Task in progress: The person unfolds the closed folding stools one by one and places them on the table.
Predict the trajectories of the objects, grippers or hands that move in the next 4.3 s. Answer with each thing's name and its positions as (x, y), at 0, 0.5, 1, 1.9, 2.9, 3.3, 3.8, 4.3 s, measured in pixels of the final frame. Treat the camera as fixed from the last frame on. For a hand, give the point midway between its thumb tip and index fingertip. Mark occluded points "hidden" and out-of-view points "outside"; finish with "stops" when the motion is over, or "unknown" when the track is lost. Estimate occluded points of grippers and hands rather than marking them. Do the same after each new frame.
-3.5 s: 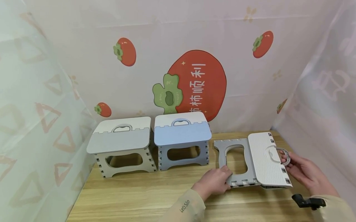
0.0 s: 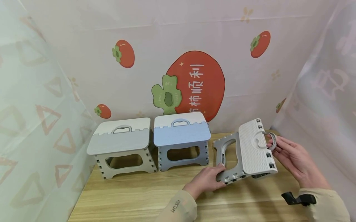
grey and white folding stool: (248, 153) (246, 152) (244, 151) (241, 150) (237, 149) (235, 148) (233, 148) (231, 147)

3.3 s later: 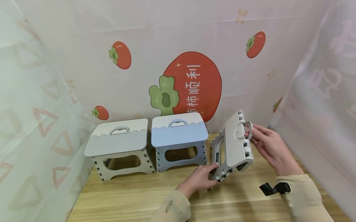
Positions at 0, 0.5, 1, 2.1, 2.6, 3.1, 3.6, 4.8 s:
grey and white folding stool: (233, 148) (230, 147) (228, 147) (226, 148) (225, 148) (223, 148) (223, 148) (219, 148)
right hand: (247, 128) (243, 126) (239, 124) (235, 123) (233, 123) (231, 124) (230, 124) (225, 124)

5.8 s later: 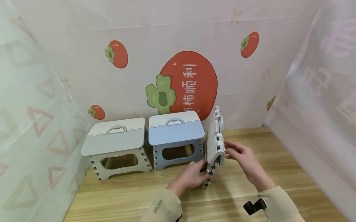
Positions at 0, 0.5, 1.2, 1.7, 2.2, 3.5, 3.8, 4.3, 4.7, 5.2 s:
right hand: (223, 145) (213, 163) (208, 166) (207, 166) (208, 167) (212, 167) (213, 167) (215, 168) stops

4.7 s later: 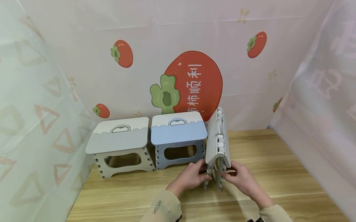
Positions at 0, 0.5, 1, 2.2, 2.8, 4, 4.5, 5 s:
right hand: (219, 170) (220, 170) (222, 170) (225, 170) (226, 171) (229, 172) stops

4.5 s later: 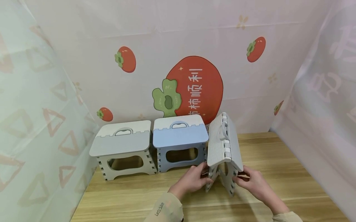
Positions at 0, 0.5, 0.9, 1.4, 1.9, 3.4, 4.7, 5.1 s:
grey and white folding stool: (224, 153) (225, 153) (226, 153) (226, 153) (227, 154) (230, 155) stops
right hand: (231, 175) (232, 175) (233, 175) (235, 175) (236, 175) (241, 176) (244, 178) (245, 178)

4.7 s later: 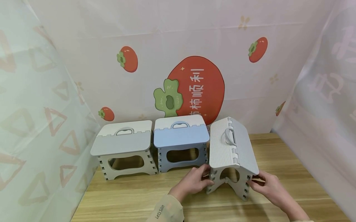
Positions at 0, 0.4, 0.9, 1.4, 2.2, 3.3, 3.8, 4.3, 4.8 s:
left hand: (212, 176) (212, 176) (212, 176) (212, 176) (212, 176) (212, 175) (213, 175) (207, 164) (209, 155)
right hand: (246, 179) (247, 179) (248, 179) (248, 179) (249, 178) (250, 178) (251, 177) (262, 165) (258, 153)

